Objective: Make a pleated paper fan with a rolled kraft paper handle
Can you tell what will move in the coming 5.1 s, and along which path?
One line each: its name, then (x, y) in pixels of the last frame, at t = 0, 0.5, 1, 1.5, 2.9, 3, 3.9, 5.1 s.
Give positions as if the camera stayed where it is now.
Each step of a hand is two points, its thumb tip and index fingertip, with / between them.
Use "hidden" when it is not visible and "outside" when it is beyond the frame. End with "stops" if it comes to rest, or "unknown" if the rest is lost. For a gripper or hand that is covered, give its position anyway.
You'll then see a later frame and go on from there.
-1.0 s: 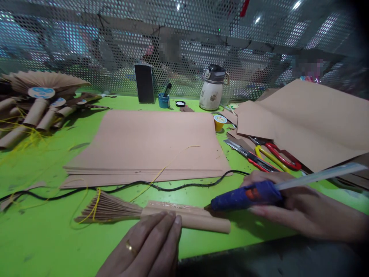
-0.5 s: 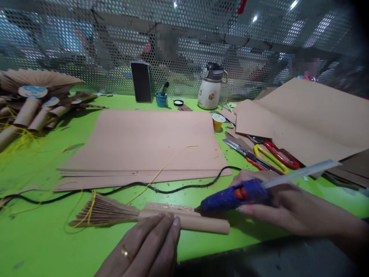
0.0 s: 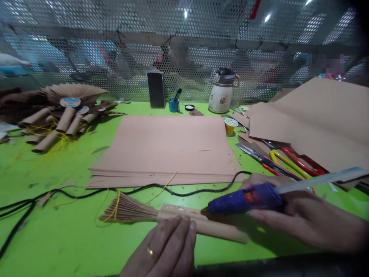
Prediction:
blue hot glue gun: (248, 199) (190, 196) (203, 202) (188, 198) stops
right hand: (249, 215)/(257, 221) (196, 209)/(201, 212) (210, 211)/(214, 213) (195, 211)/(199, 211) (196, 209)/(200, 209) (196, 209)/(199, 207) stops

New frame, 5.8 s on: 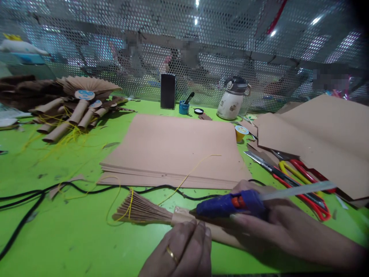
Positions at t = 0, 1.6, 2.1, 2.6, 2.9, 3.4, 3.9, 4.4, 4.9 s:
blue hot glue gun: (233, 205) (254, 194) (225, 123) (199, 121) (200, 127) stops
pleated kraft paper fan with rolled handle: (179, 219) (184, 217) (182, 221) (179, 225) (179, 226) (180, 227) (180, 218) (181, 213) (184, 209)
right hand: (233, 217)/(230, 214) (257, 205)/(262, 213) (229, 126)/(224, 122) (204, 129)/(199, 119) (226, 154)/(226, 158) outside/(225, 245) outside/(216, 229) outside/(214, 221) outside/(215, 216)

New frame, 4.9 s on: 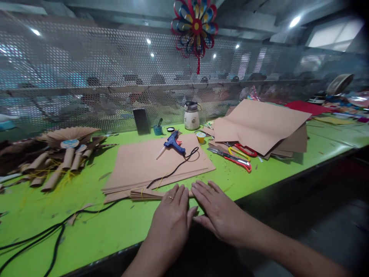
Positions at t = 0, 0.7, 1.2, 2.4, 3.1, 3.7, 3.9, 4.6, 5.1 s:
left hand: (191, 206)/(190, 192) (191, 200)/(190, 185) (191, 202)/(191, 190) (172, 199)/(178, 201) (178, 198)/(180, 196) (180, 198)/(184, 190) (179, 198)/(183, 190) (180, 198)/(182, 189) (182, 195)/(182, 194)
right hand: (195, 219)/(190, 192) (191, 214)/(189, 186) (191, 216)/(190, 188) (190, 216)/(189, 189) (193, 207)/(193, 183) (191, 216)/(189, 190) (194, 212)/(193, 189) (194, 211)/(192, 189) (198, 198)/(193, 191)

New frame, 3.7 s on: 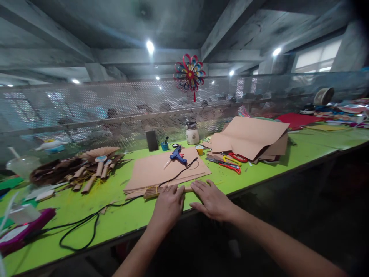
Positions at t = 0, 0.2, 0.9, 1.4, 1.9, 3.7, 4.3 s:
pleated kraft paper fan with rolled handle: (175, 190) (175, 191) (175, 190) (175, 190) (176, 190) (176, 190) (173, 173)
right hand: (190, 205)/(189, 188) (192, 202)/(192, 187) (193, 203)/(192, 187) (196, 193)/(192, 189) (193, 188)/(195, 188) (193, 188)/(194, 188) (193, 183)/(199, 186)

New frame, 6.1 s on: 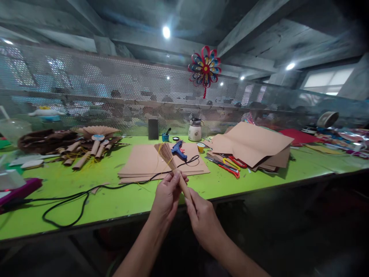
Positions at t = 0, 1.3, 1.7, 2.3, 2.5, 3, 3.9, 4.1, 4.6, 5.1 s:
pleated kraft paper fan with rolled handle: (178, 175) (177, 181) (174, 185) (172, 185) (171, 186) (168, 185) (171, 189) (174, 188) (173, 189) (170, 188)
right hand: (187, 201)/(180, 189) (188, 221)/(182, 210) (188, 222)/(182, 212) (187, 228)/(180, 226) (187, 229)/(179, 225) (193, 226)/(187, 226) (201, 189)/(205, 197) (202, 188)/(210, 195) (204, 185)/(205, 186) (195, 186)/(196, 191)

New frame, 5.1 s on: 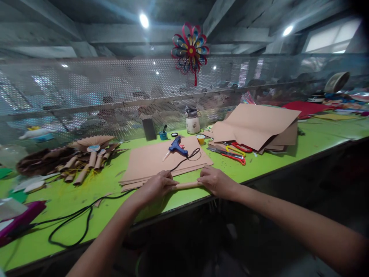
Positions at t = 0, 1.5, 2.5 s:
left hand: (177, 186)/(180, 187) (182, 193)/(185, 184) (189, 198)/(185, 184)
right hand: (199, 182)/(201, 186) (186, 213)/(181, 186) (194, 208)/(195, 182)

